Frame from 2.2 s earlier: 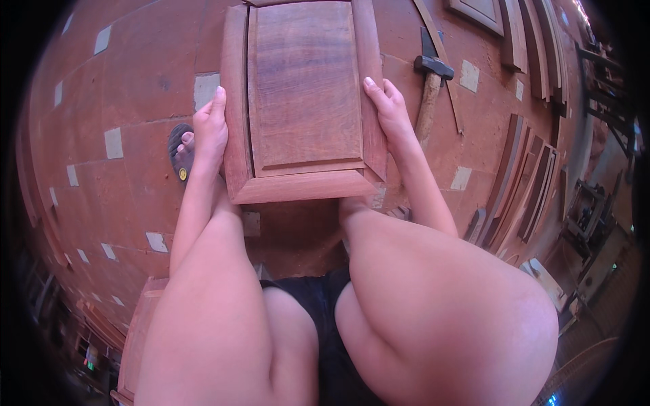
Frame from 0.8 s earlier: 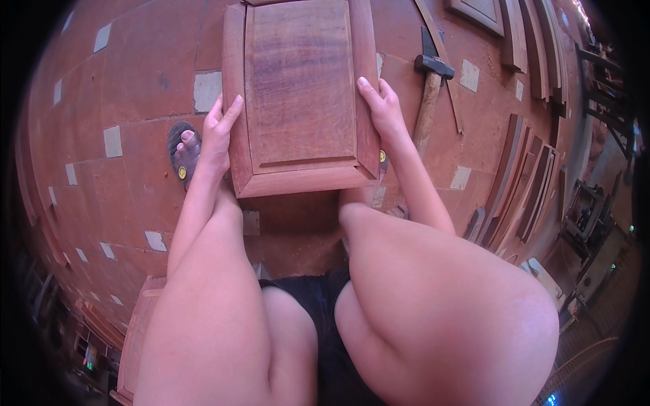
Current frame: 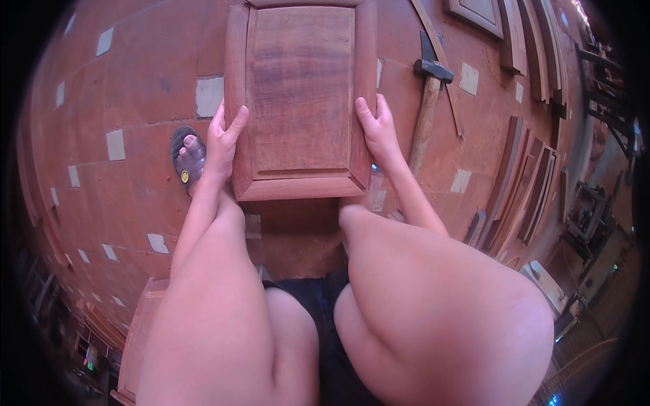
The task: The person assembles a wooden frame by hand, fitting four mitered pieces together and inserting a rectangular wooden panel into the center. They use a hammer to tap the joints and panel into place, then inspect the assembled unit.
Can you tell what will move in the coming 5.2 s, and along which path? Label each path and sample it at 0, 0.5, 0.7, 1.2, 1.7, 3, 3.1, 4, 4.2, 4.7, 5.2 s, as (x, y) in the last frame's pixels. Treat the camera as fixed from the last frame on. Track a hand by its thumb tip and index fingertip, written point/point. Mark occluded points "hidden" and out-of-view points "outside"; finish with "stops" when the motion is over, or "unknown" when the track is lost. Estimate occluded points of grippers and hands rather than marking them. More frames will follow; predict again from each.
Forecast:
framed wooden panel door: (301, 93) (281, 13) (283, 12) (294, 59) (238, 105) (270, 89) (276, 91) (237, 85) (256, 87) stops
hammer with wooden handle: (428, 108) (428, 108) (428, 108) (428, 108) (428, 108) (415, 119) (430, 124) hidden hidden hidden hidden
left hand: (244, 105)/(240, 91) (157, 78)/(193, 42) (149, 88)/(185, 41) (85, 45)/(122, 7) (126, 57)/(112, 54) (77, 113)/(129, 40) (96, 117)/(152, 37) (97, 101)/(155, 77) (107, 94)/(166, 83) (111, 100)/(164, 95) (114, 111)/(159, 94)
right hand: (360, 95)/(358, 93) (352, 64)/(364, 38) (350, 69)/(363, 39) (365, 103)/(374, 76) (478, 32)/(471, 13) (404, 119)/(414, 117) (418, 117)/(416, 114) (365, 342)/(434, 211) outside/(485, 375) (299, 361)/(341, 241) (483, 288)/(537, 177)

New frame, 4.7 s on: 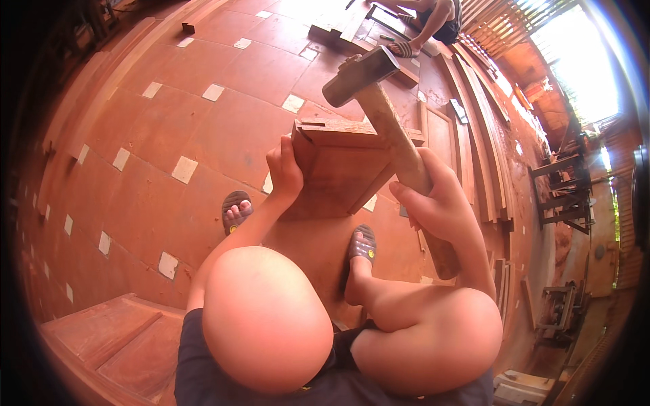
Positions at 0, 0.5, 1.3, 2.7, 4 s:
hammer with wooden handle: (402, 152) (436, 164) (443, 206) (438, 210) (443, 214)
left hand: (283, 137)/(293, 157) (278, 142)/(286, 155) (273, 158)/(270, 148) (282, 160)/(283, 155) (291, 143)/(298, 157)
right hand: (391, 186)/(397, 168) (420, 193)/(425, 175) (435, 212)/(434, 205) (427, 221)/(427, 214) (432, 221)/(431, 216)

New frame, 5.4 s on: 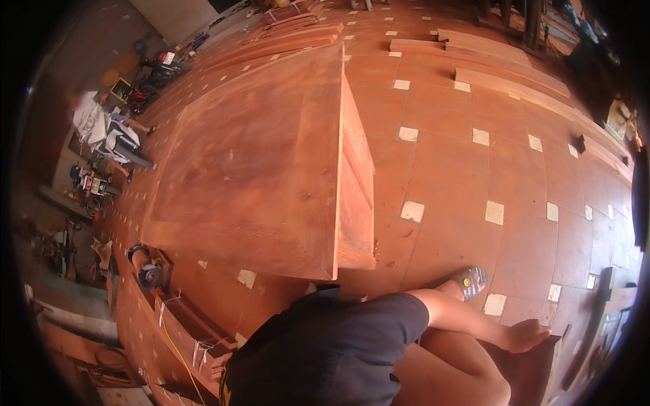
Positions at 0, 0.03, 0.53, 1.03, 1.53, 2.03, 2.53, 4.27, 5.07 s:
framed wooden panel door: (528, 374) (530, 372) (524, 357) (502, 317) (490, 310) (486, 307) (486, 306) (508, 360) (506, 345)
hammer with wooden handle: hidden hidden hidden (450, 405) (439, 396) (437, 397) (434, 401) outside outside
left hand: (542, 339)/(541, 336) (542, 339)/(541, 334) (545, 335)/(546, 318) (523, 270)/(501, 268) (510, 260)/(494, 258) (508, 257)/(492, 255) (508, 254)/(492, 253) (522, 282)/(529, 299) (449, 157)/(444, 149)
right hand: (502, 345)/(504, 347) (502, 345)/(504, 346) (495, 351)/(494, 353) (449, 400)/(446, 401) (442, 392)/(443, 393) (440, 393)/(441, 394) (436, 400)/outside outside (497, 396)/(504, 400)

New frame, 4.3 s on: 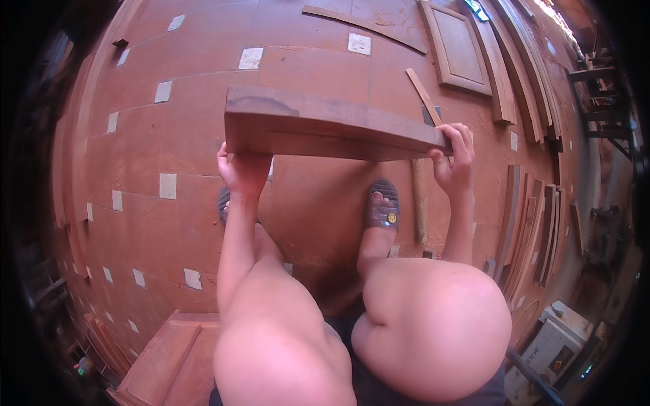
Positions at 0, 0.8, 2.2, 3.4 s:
framed wooden panel door: (330, 134) (309, 139) (286, 158) (327, 138)
left hand: (222, 141)/(243, 121) (141, 248)/(138, 250) (148, 302)/(133, 295) (332, 125)/(294, 112)
right hand: (425, 146)/(441, 128) (394, 134)/(406, 112) (360, 146)/(372, 124) (403, 190)/(413, 183)

